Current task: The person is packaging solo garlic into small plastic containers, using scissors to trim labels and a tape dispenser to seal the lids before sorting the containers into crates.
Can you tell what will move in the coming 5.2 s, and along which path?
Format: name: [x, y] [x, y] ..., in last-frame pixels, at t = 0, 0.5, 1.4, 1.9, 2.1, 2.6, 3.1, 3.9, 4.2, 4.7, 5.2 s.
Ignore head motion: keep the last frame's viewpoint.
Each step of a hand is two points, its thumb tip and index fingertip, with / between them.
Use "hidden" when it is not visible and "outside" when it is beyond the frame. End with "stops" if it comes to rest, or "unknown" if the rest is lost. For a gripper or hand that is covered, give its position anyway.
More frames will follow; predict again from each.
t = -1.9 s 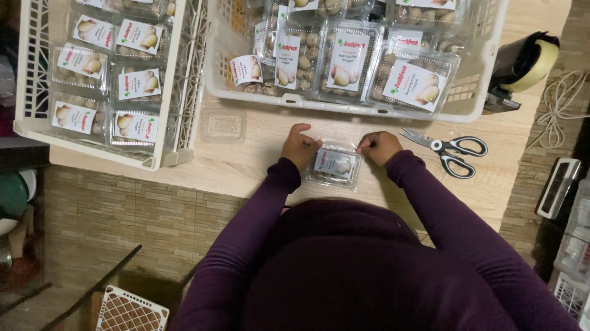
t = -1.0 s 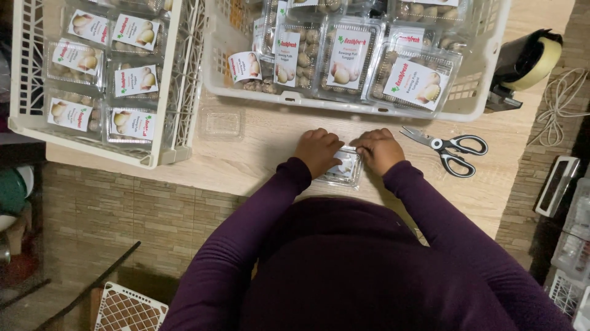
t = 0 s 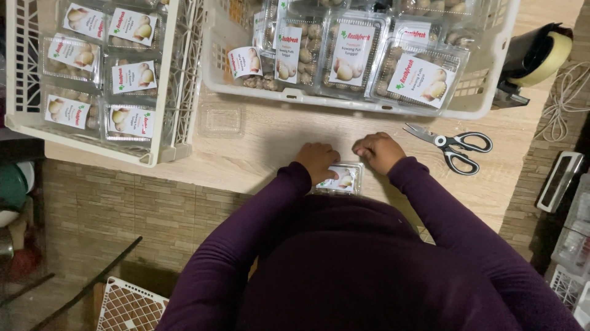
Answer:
small clear garlic container with label: [338, 177] [338, 181] [340, 183] [357, 168] [379, 174] [417, 187] [379, 166] [313, 113] [315, 100] [316, 86] [306, 81]
black and white scissors: [447, 143] [447, 143] [447, 143] [447, 143] [447, 143] [446, 140] [447, 190] [379, 153] [383, 135] [383, 119] [373, 122]
left hand: [341, 176]/[337, 159] [341, 167]/[338, 165] [326, 164]/[319, 167] [327, 164]/[318, 165] [384, 168]/[392, 168] [416, 193]/[418, 178] [381, 173]/[380, 151] [306, 119]/[309, 99] [309, 95]/[309, 79] [309, 80]/[313, 74] [293, 84]/[304, 74]
right hand: [357, 152]/[356, 153] [351, 166]/[346, 168] [353, 169]/[361, 173] [387, 166]/[388, 173] [415, 177]/[416, 187] [472, 163]/[469, 139] [461, 216]/[457, 185] [380, 196]/[363, 153] [383, 176]/[367, 133] [377, 152]/[366, 120] [374, 158]/[357, 122]

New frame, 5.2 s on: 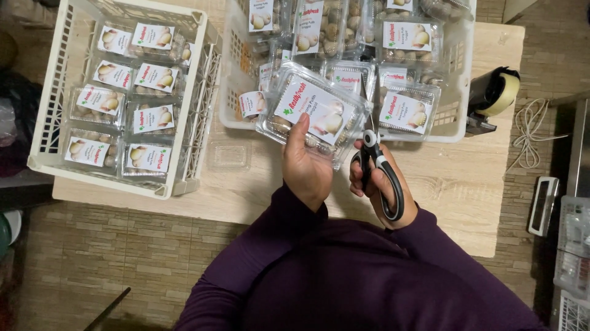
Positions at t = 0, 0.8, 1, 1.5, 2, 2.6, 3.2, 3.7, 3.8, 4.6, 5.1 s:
small clear garlic container with label: [313, 113] [315, 115] [317, 116] [316, 116] [313, 118] [310, 123] [321, 165] [326, 169] stops
black and white scissors: [371, 144] [373, 142] [374, 142] [374, 145] [371, 149] [380, 149] [392, 163] [385, 164] stops
left hand: [304, 114]/[310, 108] [314, 114]/[313, 114] [316, 108]/[318, 107] [313, 115]/[314, 114] [308, 119]/[311, 114] [304, 122]/[313, 115] [330, 160]/[328, 143] [335, 160]/[335, 148] [334, 161]/[335, 147] [330, 159]/[333, 143] [327, 160]/[331, 144]
right hand: [376, 171]/[357, 145] [379, 166]/[360, 143] [379, 169]/[361, 145] [381, 170]/[361, 147] [381, 173]/[358, 149] [390, 168]/[366, 150] [395, 188]/[383, 156] [389, 188]/[376, 161] [389, 187]/[376, 161] [389, 193]/[377, 168] [389, 191]/[375, 167]

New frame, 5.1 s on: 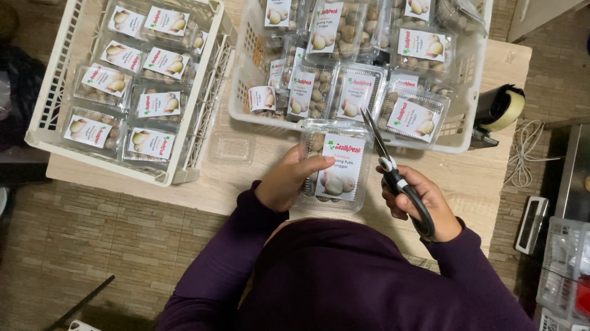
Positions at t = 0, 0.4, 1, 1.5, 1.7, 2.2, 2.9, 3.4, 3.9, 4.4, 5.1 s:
small clear garlic container with label: [335, 165] [336, 168] [326, 173] [324, 175] [322, 176] [321, 177] [294, 186] [312, 180] stops
black and white scissors: [391, 170] [392, 169] [387, 175] [386, 178] [386, 179] [385, 181] [391, 209] [418, 184] stops
strip of clear tape: hidden hidden hidden hidden hidden hidden hidden hidden hidden [478, 146] [487, 190]
left hand: [337, 158]/[341, 143] [341, 161]/[344, 146] [329, 169]/[334, 153] [329, 169]/[331, 158] [326, 173]/[328, 163] [329, 172]/[327, 167] [305, 186]/[302, 161] [320, 179]/[299, 164] [455, 174]/[446, 151] [485, 152]/[475, 149] [496, 151]/[482, 147]
right hand: [395, 194]/[382, 170] [395, 193]/[381, 169] [397, 200]/[379, 178] [396, 201]/[377, 180] [396, 202]/[378, 181] [394, 203]/[377, 182] [401, 228]/[397, 200] [431, 195]/[428, 180] [468, 130]/[462, 130] [480, 141]/[474, 139] [491, 191]/[486, 193]

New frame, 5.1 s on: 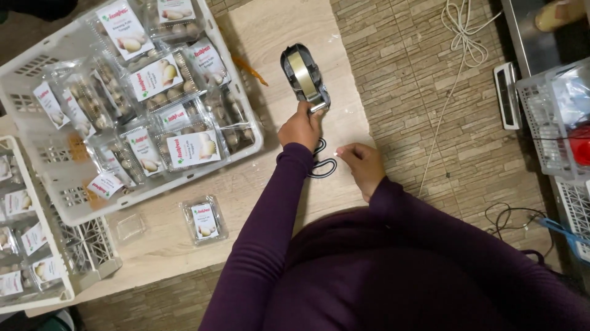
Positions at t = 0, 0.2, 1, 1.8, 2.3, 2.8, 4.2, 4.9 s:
strip of clear tape: [335, 152] [339, 143] [342, 147] [273, 206] [219, 244] [200, 218] [202, 211] [205, 209]
left hand: [320, 111]/[312, 111] [319, 111]/[313, 111] [310, 123]/[316, 131] [254, 210]/[248, 201] [198, 246]/[197, 243] [180, 218]/[182, 218] [189, 221]/[189, 222] [191, 222]/[193, 220]
right hand: [338, 151]/[337, 154] [339, 152]/[339, 155] [345, 146]/[346, 146] [297, 208]/[296, 208] [236, 238]/[237, 234] [218, 217]/[216, 217] [215, 196]/[213, 190] [217, 196]/[216, 190]

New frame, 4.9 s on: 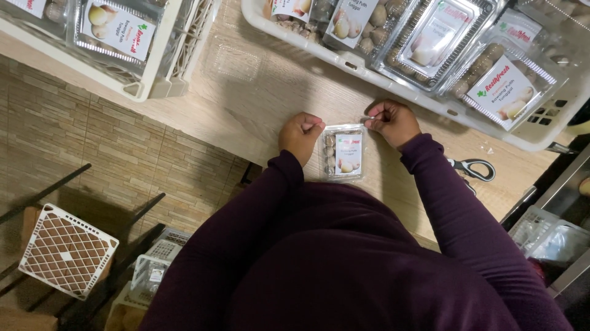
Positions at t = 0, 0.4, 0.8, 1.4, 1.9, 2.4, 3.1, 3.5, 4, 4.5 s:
small clear garlic container with label: [343, 153] [343, 153] [343, 153] [357, 164] [375, 180] [377, 184] [381, 182] [380, 180] stops
strip of clear tape: [344, 125] [344, 124] [344, 127] [350, 132] [372, 151] [369, 156] [371, 156] stops
left hand: [323, 126]/[321, 123] [322, 127]/[320, 124] [322, 128]/[316, 127] [342, 136]/[332, 114] [361, 149]/[361, 123] [365, 157]/[361, 124] [362, 152]/[359, 126] [366, 153]/[359, 132] [361, 153]/[365, 150] [361, 151]/[363, 149]
right hand: [368, 124]/[369, 116] [367, 125]/[369, 117] [370, 120]/[365, 120] [362, 131]/[370, 132] [373, 147]/[381, 138] [376, 158]/[374, 159] [381, 161]/[380, 156] [384, 162]/[381, 151] [382, 160]/[384, 154] [382, 159]/[381, 157]

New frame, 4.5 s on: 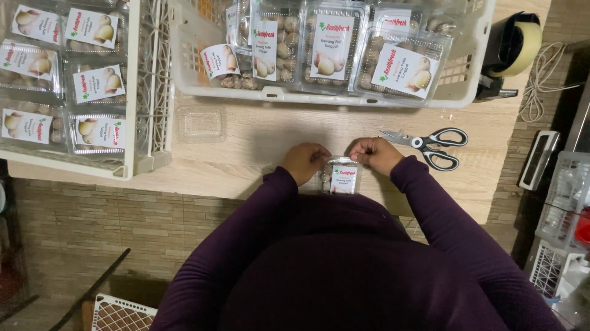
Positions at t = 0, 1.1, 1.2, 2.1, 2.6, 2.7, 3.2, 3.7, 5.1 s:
small clear garlic container with label: [340, 177] [338, 176] [338, 177] [337, 176] [326, 169] [322, 169] [320, 136] [313, 142] [346, 178]
black and white scissors: [423, 143] [423, 143] [423, 143] [423, 143] [423, 143] [423, 143] [422, 143] [426, 166] [400, 147]
left hand: [325, 157]/[329, 155] [340, 156]/[338, 157] [339, 159]/[335, 160] [322, 157]/[322, 155] [325, 165]/[310, 140] [331, 172]/[327, 139] [327, 133]/[324, 113] [313, 129]/[298, 90] [350, 175]/[328, 117]
right hand: [350, 158]/[349, 156] [350, 157]/[355, 158] [351, 158]/[356, 159] [351, 159]/[352, 154] [340, 151]/[338, 156] [337, 144]/[338, 152] [428, 157]/[430, 134] [421, 186]/[433, 163] [403, 181]/[390, 142]

